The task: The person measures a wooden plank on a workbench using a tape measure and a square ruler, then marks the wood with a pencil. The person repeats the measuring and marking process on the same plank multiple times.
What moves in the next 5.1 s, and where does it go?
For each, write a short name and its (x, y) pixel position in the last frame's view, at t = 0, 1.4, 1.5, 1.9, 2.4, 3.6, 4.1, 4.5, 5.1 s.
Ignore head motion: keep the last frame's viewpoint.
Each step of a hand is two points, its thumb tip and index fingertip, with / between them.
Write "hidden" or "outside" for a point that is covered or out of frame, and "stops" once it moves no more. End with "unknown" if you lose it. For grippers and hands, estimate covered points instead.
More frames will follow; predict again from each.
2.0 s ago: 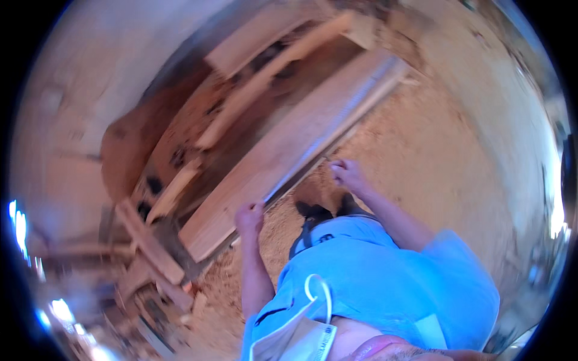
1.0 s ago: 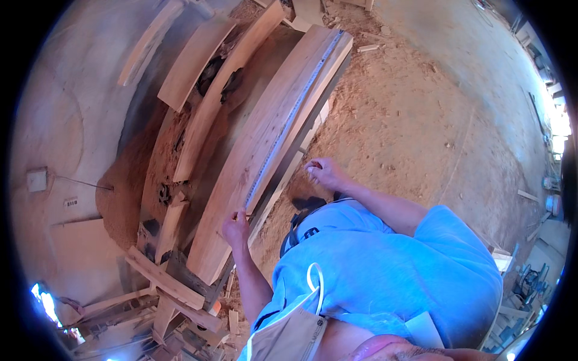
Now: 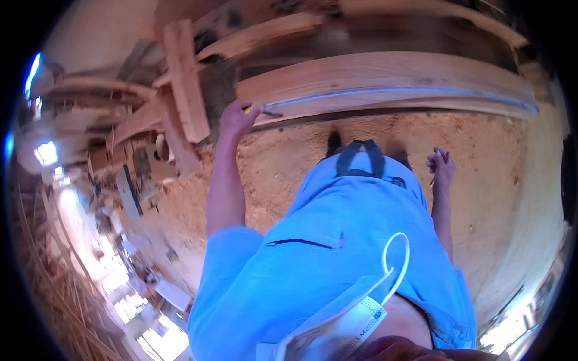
yellow tape measure with white blade: (397, 90) (336, 95) (339, 95) (336, 96) (331, 98) (330, 100) (324, 100) (328, 99) (336, 101)
red and white pencil: (435, 173) hidden hidden (398, 147) (428, 128) (395, 137) (365, 138) (395, 129) (423, 133)
left hand: (262, 107)/(252, 105) (235, 116)/(230, 116) (242, 114)/(238, 115) (242, 113)/(243, 112) (240, 117)/(240, 117) (241, 116)/(241, 115) (245, 114)/(243, 113) (238, 119)/(236, 118) (234, 118)/(233, 117)
right hand: (436, 152)/(434, 147) (385, 156)/(383, 149) (382, 152)/(380, 146) (395, 119)/(393, 114) (434, 103)/(428, 93) (392, 103)/(389, 105) (363, 98)/(359, 101) (396, 93)/(397, 97) (425, 95)/(426, 100)

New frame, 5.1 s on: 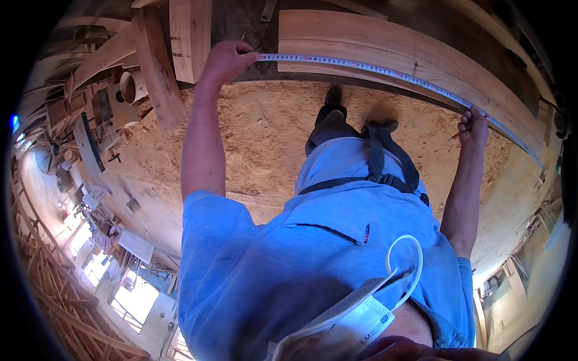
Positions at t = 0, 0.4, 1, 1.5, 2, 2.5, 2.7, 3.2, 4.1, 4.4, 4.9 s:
yellow tape measure with white blade: (402, 77) (403, 78) (402, 74) (402, 76) (403, 76) (404, 78) (403, 78) (438, 91) (494, 115) (504, 126) (501, 129)
red and white pencil: (459, 134) (452, 132) (445, 128) (444, 132) (444, 131) hidden hidden hidden hidden (511, 158) (522, 166)
left hand: (257, 57)/(252, 55) (273, 60)/(271, 57) (276, 58)/(276, 56) (276, 57)/(278, 55) (275, 56)/(279, 54) (278, 57)/(278, 55) (275, 57)/(277, 55) (302, 51)/(290, 50) (408, 64)/(392, 59) (408, 71)/(394, 62) (403, 75)/(393, 71)
right hand: (472, 104)/(472, 108) (464, 99)/(464, 104) (456, 92)/(457, 97) (454, 95)/(453, 98) (454, 94)/(452, 99) (474, 116)/(476, 106) (471, 119)/(473, 105) (460, 110)/(463, 108) (492, 130)/(499, 125) (509, 147)/(519, 143) (513, 149)/(521, 140)

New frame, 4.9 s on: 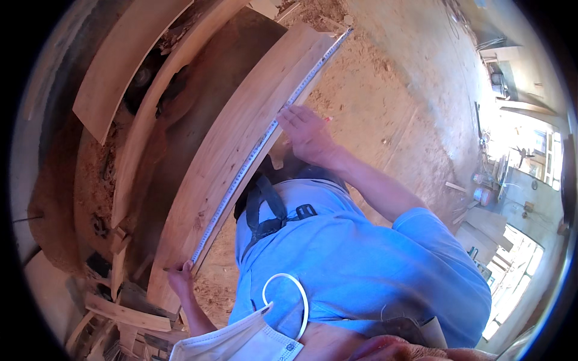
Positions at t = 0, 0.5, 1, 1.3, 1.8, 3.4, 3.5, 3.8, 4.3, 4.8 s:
yellow tape measure with white blade: (266, 137) (282, 108) (272, 107) (267, 112) (288, 96) stops
red and white pencil: (323, 120) (305, 109) (336, 41) (340, 29) (346, 23) (340, 25) (340, 25) (341, 24) (340, 24) (354, 46)
left hand: (187, 262)/(184, 264) (215, 201)/(208, 210) (218, 194)/(211, 203) (213, 195)/(206, 203) stops
right hand: (289, 138)/(281, 117) (280, 151)/(279, 130) (317, 43)/(305, 48) (331, 17)/(317, 28) (333, 30)/(330, 33) (332, 40)/(329, 39) (332, 40)/(329, 39) (332, 40)/(330, 39) (331, 39)/(328, 38) (340, 42)/(336, 38)

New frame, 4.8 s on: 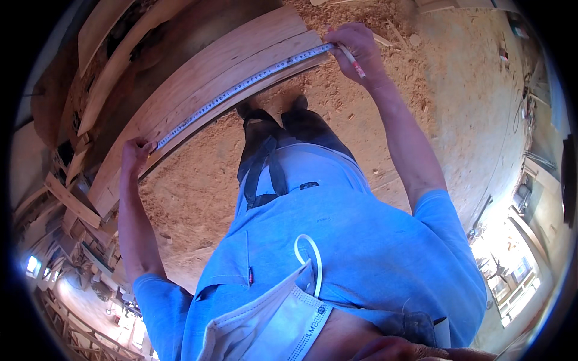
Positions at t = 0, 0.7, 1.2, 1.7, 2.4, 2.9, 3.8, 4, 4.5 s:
yellow tape measure with white blade: (244, 85) (243, 85) (243, 85) (246, 86) (212, 103) (158, 151) (120, 187) (122, 186) (129, 180)
red and white pencil: (351, 60) (352, 59) (351, 59) (302, 91) (215, 141) hidden hidden hidden hidden
left hand: (153, 144)/(148, 148) (154, 143)/(148, 149) (153, 144)/(148, 150) (154, 146)/(150, 149) (166, 135)/(161, 133) (137, 158)/(137, 154) (102, 210)/(101, 211) (102, 209)/(101, 210) (104, 206)/(105, 205)
right hand: (336, 47)/(329, 39) (336, 45)/(330, 40) (334, 45)/(329, 40) (291, 79)/(280, 71) (214, 129)/(195, 118) (221, 121)/(205, 110) (243, 114)/(237, 91) (249, 107)/(248, 84) (257, 99)/(262, 77)

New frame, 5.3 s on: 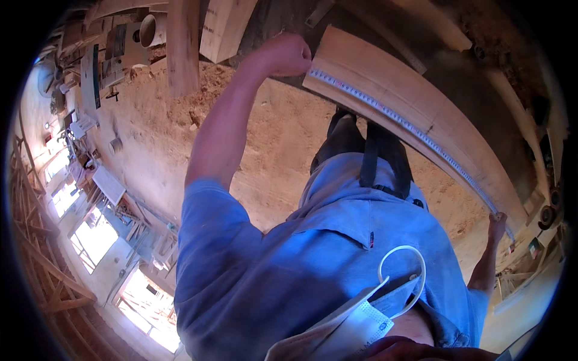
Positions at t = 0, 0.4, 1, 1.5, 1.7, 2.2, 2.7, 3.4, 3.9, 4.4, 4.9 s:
yellow tape measure with white blade: (420, 135) (423, 125) (329, 19) (280, 11) (280, 11) (280, 11) (280, 11) hidden hidden hidden hidden
red and white pencil: hidden hidden hidden hidden hidden hidden hidden hidden (484, 245) (497, 256) (504, 249)
metal square ruler: (375, 25) (375, 25) (375, 25) (375, 25) (374, 27) (501, 117) (505, 238) (518, 230) stops
left hand: (309, 67)/(305, 66) (319, 65)/(311, 60) (312, 23)/(299, 13) (332, 11)/outside outside (406, 14)/outside (486, 219)/(488, 222) (493, 226)/(495, 228) (496, 229)/(498, 231) stops
right hand: (493, 213)/(501, 212) (470, 238)/(477, 241) (406, 239)/(412, 236) (386, 239)/(392, 236) (381, 232)/(385, 231) (367, 226)/(367, 225) (415, 226)/(416, 227) (438, 245)/(438, 244) (484, 242)/(483, 240) (500, 252)/(501, 245) (507, 246)/(508, 242)

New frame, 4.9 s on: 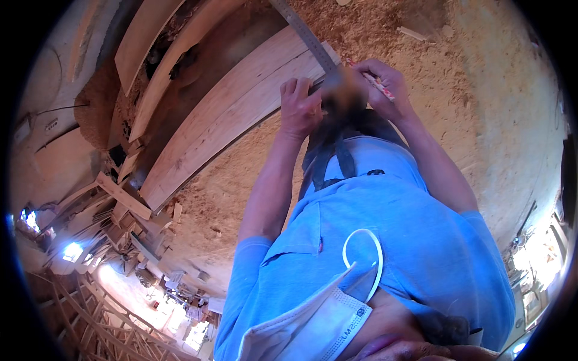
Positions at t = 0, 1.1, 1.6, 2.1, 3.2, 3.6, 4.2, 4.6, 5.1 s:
red and white pencil: (373, 81) (348, 61) (366, 102) (384, 100) (353, 82) (350, 90) (332, 83) stops
metal square ruler: (311, 41) (309, 40) (314, 46) (255, 73) (274, 100) stops
left hand: (319, 98)/(325, 94) (319, 99)/(324, 94) (318, 97)/(323, 91) (244, 119)/(241, 110) (244, 138)/(243, 131) (247, 137)/(246, 131) (243, 130)/(251, 134) (243, 119)/(250, 130) (244, 118)/(250, 130)
right hand: (356, 77)/(355, 70) (336, 62)/(334, 53) (357, 101)/(358, 99) (367, 96)/(365, 89) (343, 90)/(338, 67) (346, 92)/(334, 70) (339, 95)/(322, 74) stops

